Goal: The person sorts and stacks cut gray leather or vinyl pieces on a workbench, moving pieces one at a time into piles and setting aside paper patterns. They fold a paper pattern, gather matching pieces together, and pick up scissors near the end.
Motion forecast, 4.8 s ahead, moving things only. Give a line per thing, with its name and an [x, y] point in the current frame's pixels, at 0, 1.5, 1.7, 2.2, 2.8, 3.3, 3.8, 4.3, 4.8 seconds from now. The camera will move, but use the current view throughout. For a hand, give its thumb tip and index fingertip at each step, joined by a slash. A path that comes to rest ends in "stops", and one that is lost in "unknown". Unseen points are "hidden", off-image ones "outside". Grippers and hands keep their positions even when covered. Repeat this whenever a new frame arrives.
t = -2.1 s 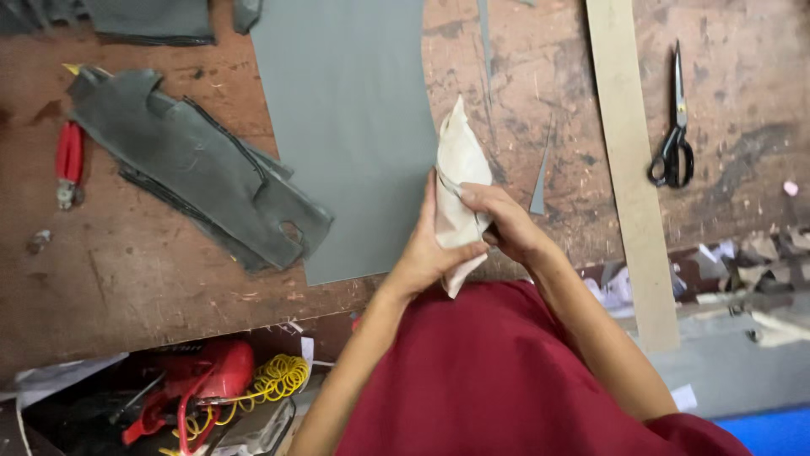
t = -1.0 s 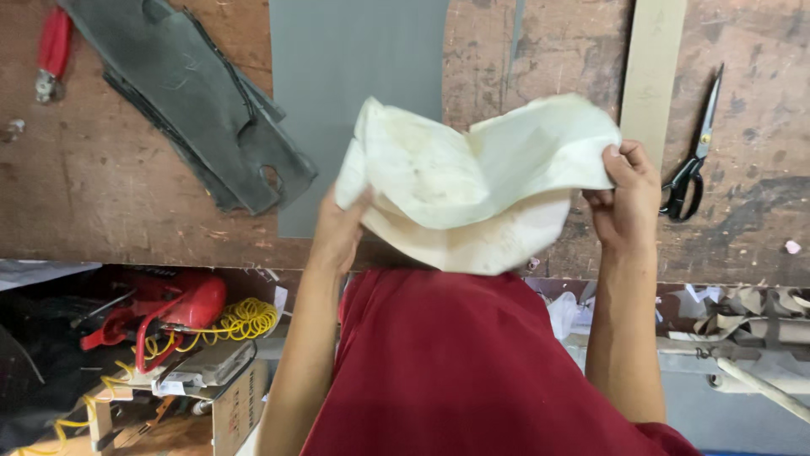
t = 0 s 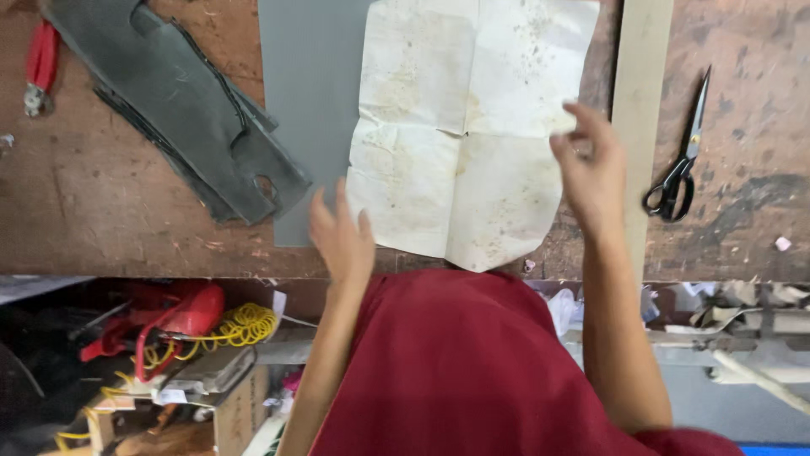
white paper pattern: [464, 133] [283, 46] [322, 21] [469, 95] [499, 121] [505, 120] [482, 125] [484, 124] [485, 133]
left hand: [369, 213]/[342, 176] [207, 43]/[193, 23] [395, 84]/[404, 35] [489, 228]/[495, 185] [402, 254]/[389, 241] [401, 199]/[381, 163] [357, 170]/[358, 141] [481, 96]/[494, 55] [471, 53]/[470, 11]
right hand: [557, 143]/[568, 106] [497, 204]/[502, 188] [496, 191]/[497, 174] [521, 154]/[521, 146] [584, 132]/[591, 124] [547, 180]/[567, 142] [567, 157]/[596, 122] [503, 172]/[511, 138] [536, 182]/[559, 159]

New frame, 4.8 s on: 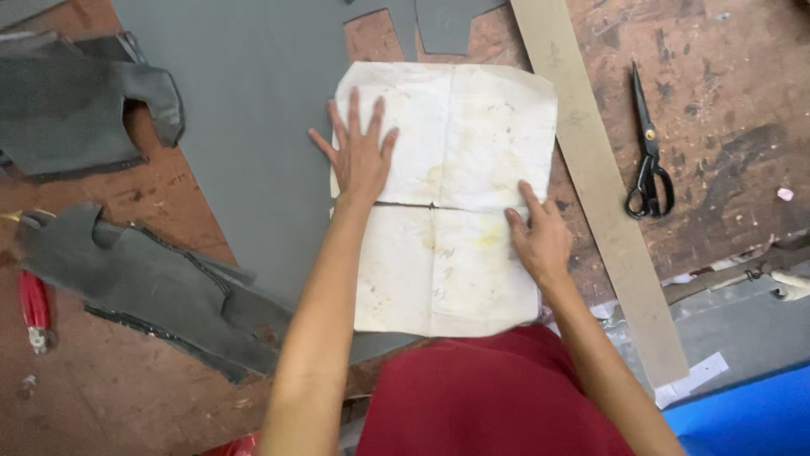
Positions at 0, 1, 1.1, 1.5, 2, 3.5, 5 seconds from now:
white paper pattern: [437, 203] [430, 217] [433, 213] [427, 207] [424, 199] [392, 180] [369, 242]
left hand: [397, 128]/[381, 94] [407, 190]/[385, 148] [458, 253]/[455, 208] [405, 252]/[388, 216] [354, 288]/[319, 270] [381, 278]/[338, 262] [260, 330]/[248, 324]
right hand: [506, 214]/[519, 184] [480, 238]/[492, 199] [468, 253]/[479, 210] [504, 260]/[523, 216] [520, 284]/[560, 237] [497, 120]/[500, 116] [495, 166]/[484, 95]

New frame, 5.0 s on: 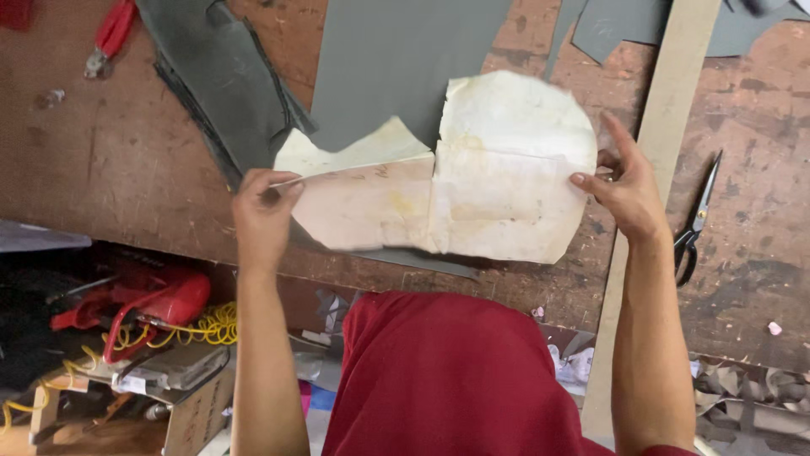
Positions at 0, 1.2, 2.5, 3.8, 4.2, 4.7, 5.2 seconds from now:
white paper pattern: [438, 175] [433, 218] [447, 229] [398, 178] [252, 37] outside outside
stack of dark gray leather pieces: [221, 76] [221, 76] [221, 76] [221, 76] [221, 76] [259, 100] [259, 93]
left hand: [300, 188]/[294, 176] [443, 264]/[446, 228] [432, 219]/[451, 176] [325, 189]/[320, 122] [233, 76]/[214, 33] [125, 6]/outside [288, 149]/[268, 142]
right hand: [574, 180]/[602, 119] [543, 260]/[559, 240] [502, 261]/[548, 213] [494, 146]/[494, 149] [415, 165]/[427, 145] [391, 205]/[411, 183] [342, 214]/[362, 196]

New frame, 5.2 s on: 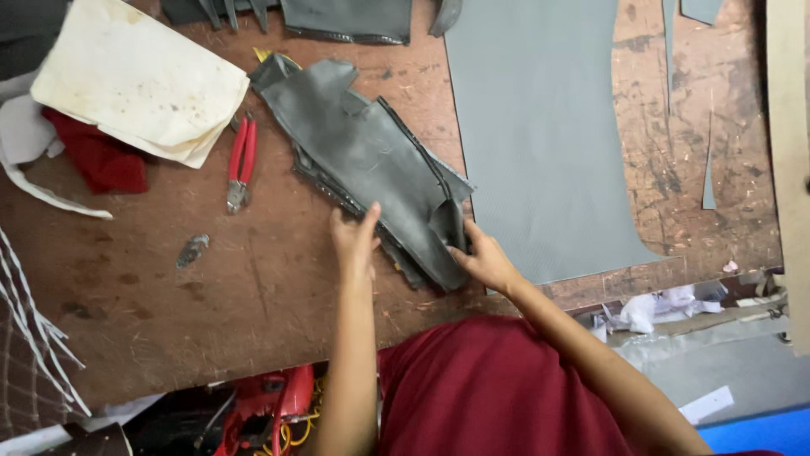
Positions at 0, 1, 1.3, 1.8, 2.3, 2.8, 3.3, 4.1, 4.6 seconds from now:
stack of dark gray leather pieces: [364, 167] [288, 189] [299, 145] stops
long tan cardboard strip: [790, 139] [790, 139] [790, 139] [790, 139] [790, 139] [790, 121] outside outside outside
curved gray vinyl strip: hidden hidden hidden hidden outside outside outside outside [685, 89]
left hand: [377, 208]/[343, 208] [263, 216]/[219, 207] [410, 224]/[403, 193] [463, 192]/[462, 162] [518, 201]/[517, 170] [458, 205]/[438, 187] [504, 157]/[489, 135] [533, 159]/[519, 134] [525, 158]/[509, 134]
right hand: [451, 251]/[457, 226] [449, 241]/[445, 238] [461, 239]/[452, 243] [517, 241]/[535, 198] [599, 199]/[626, 176] [695, 129]/[726, 107] [732, 128]/[762, 115] outside [679, 137]/[671, 143]

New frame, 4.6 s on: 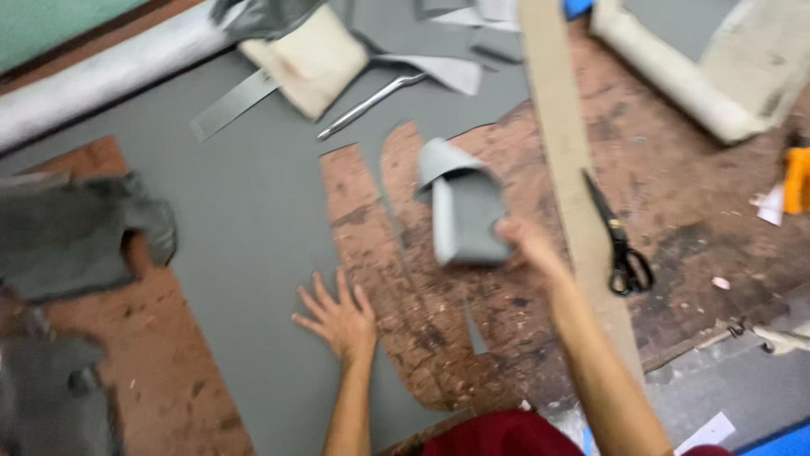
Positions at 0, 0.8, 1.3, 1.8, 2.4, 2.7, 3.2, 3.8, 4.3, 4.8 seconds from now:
curved gray vinyl strip: [462, 209] [518, 269] [492, 297] [492, 297] [492, 297] [492, 297] [492, 297] hidden hidden hidden
curved gray vinyl strip: [437, 70] [437, 70] [437, 70] [437, 70] [440, 271] [481, 331] [475, 364] [521, 278] [500, 278] [494, 287]
left hand: [356, 290]/[336, 271] [426, 335]/[412, 298] [393, 297]/[386, 285] [399, 301]/[382, 290] [439, 317]/[413, 268] [463, 349]/[450, 320] [393, 393]/[402, 356] [390, 343]/[375, 316] [399, 350]/[380, 322] [400, 353]/[379, 334]
right hand: [504, 229]/[502, 234] [525, 264]/[531, 239] [564, 222]/[556, 227] [485, 73]/[495, 20] [478, 280]/[474, 268] [510, 294]/[509, 269] [498, 337]/[492, 296] [601, 242]/[595, 242] [581, 249]/[583, 242] [538, 179]/[538, 166]

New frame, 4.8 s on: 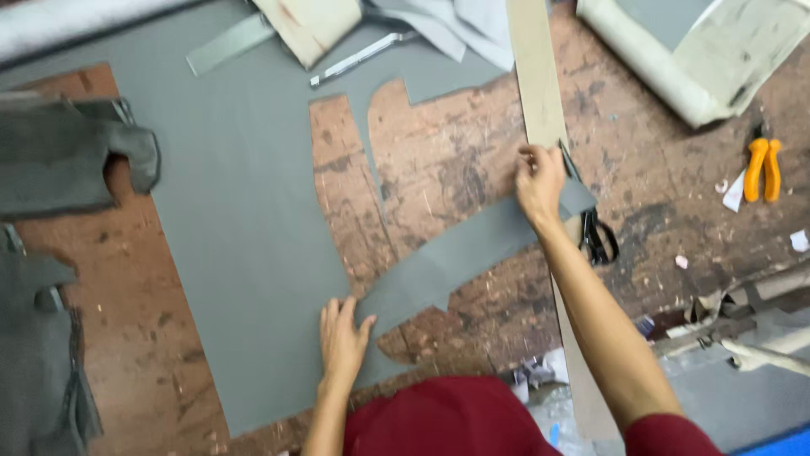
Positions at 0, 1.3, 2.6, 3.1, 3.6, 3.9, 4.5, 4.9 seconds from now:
long gray vinyl strip: hidden [450, 27] [457, 252] [458, 261] stops
long gray vinyl strip: hidden outside hidden hidden [475, 43] [477, 108] [481, 289] [533, 267]
left hand: [373, 320]/[354, 299] [350, 314]/[342, 296] [355, 316]/[341, 298] [357, 302]/[343, 285] [357, 312]/[353, 297] [309, 317]/[302, 305] [456, 306]/[440, 240] [406, 354]/[409, 322]
right hand: [521, 160]/[522, 148] [489, 90]/[479, 78] [561, 178]/[567, 174] [526, 161]/[523, 152] [492, 48]/outside unknown

